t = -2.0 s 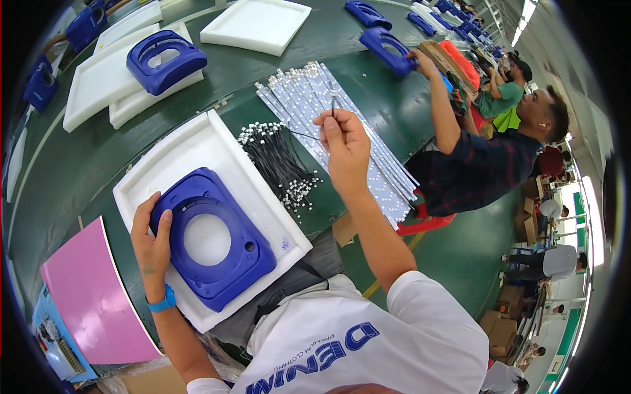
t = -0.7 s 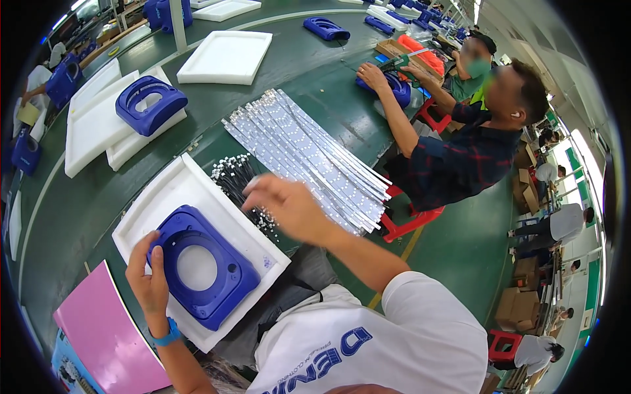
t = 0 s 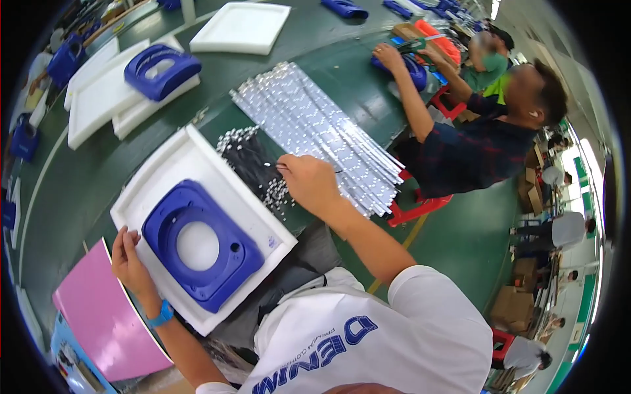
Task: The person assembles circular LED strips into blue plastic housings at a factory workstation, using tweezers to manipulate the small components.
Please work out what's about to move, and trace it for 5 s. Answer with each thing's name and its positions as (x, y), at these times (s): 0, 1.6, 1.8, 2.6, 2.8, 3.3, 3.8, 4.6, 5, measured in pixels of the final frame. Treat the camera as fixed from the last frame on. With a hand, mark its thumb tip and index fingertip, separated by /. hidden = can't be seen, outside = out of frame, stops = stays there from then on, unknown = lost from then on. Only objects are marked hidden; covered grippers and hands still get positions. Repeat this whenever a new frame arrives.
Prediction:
black wire with white connectors: (308, 173) hidden hidden hidden hidden hidden (239, 266) (212, 250) (210, 252)
flexible white LED strip: hidden (343, 234) (191, 286) (220, 267) (216, 272) (208, 340) (187, 289) (198, 263) (202, 258)
left hand: (125, 238)/(125, 228) (114, 228)/(119, 207) (59, 275)/(55, 241) (170, 302)/(174, 298) (178, 297)/(185, 296) (156, 279)/(163, 264) (192, 258)/(201, 247) (205, 262)/(208, 244) (203, 262)/(204, 246)
right hand: (284, 170)/(285, 167) (276, 182)/(282, 177) (208, 291)/(213, 283) (226, 274)/(225, 268) (235, 260)/(230, 260) (224, 239)/(210, 237) (225, 255)/(220, 249) (215, 253)/(213, 251) (212, 254)/(211, 253)

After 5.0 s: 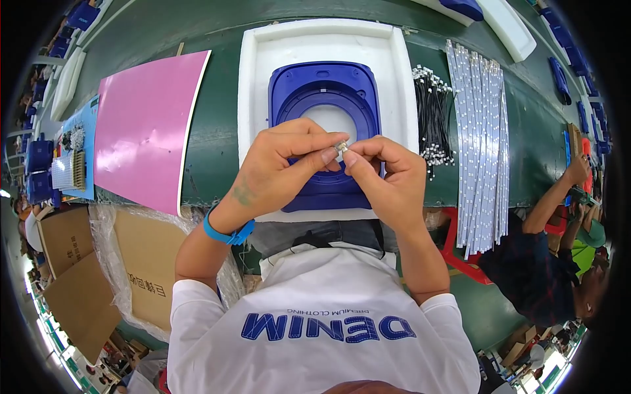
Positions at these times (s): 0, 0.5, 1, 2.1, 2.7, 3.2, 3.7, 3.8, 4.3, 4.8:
black wire with white connectors: (347, 153) (344, 147) (344, 150) (328, 142) (341, 123) (339, 123) (326, 112) (325, 105) (349, 48) (337, 44)
flexible white LED strip: (333, 151) (332, 147) (333, 147) hidden (215, 187) (217, 181) (213, 181) (213, 182) (207, 208) (224, 207)
left hand: (330, 155)/(348, 142) (326, 152)/(347, 134) (323, 156)/(343, 136) (281, 129)/(302, 104) (301, 141)/(311, 131) (304, 143)/(317, 131) (293, 128)/(300, 119) (293, 129)/(299, 120) (309, 112)/(313, 97) (310, 95)/(311, 95)
right hand: (349, 156)/(346, 154) (346, 152)/(345, 147) (346, 153)/(346, 151) (349, 161)/(348, 155) (343, 93)/(335, 85) (343, 91)/(335, 83) (295, 50)/(314, 67) (274, 45)/(303, 68) (360, 29)/(362, 29) (242, 258)/(228, 247)

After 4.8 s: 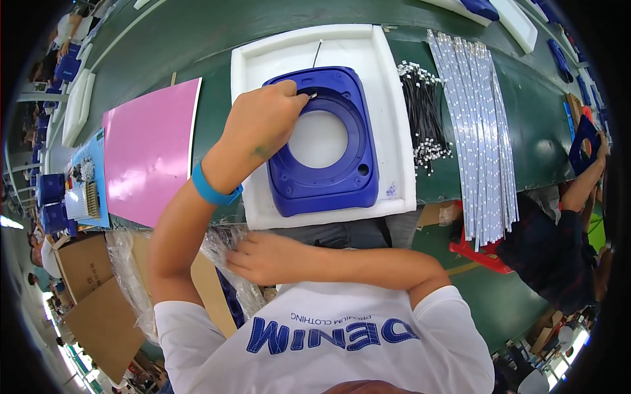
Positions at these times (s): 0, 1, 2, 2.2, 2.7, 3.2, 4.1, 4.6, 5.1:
flexible white LED strip: (229, 225) (310, 194) (318, 189) (320, 192) (321, 193) (320, 194) (322, 193) (322, 191) (298, 187)
left hand: (298, 109)/(299, 109) (301, 116)/(305, 104) (295, 113)/(309, 103) (293, 114)/(307, 104) (315, 108)/(327, 91) (328, 120)/(338, 107) (323, 101)/(332, 79) (308, 190)/(298, 160) (299, 228)/(291, 194)
right hand: (252, 271)/(237, 262) (376, 145)/(379, 114) (358, 140)/(362, 106) (354, 153)/(353, 115) (354, 151)/(350, 118) (351, 155)/(361, 132) (349, 155)/(361, 132) (353, 162)/(362, 125) (357, 162)/(368, 135)

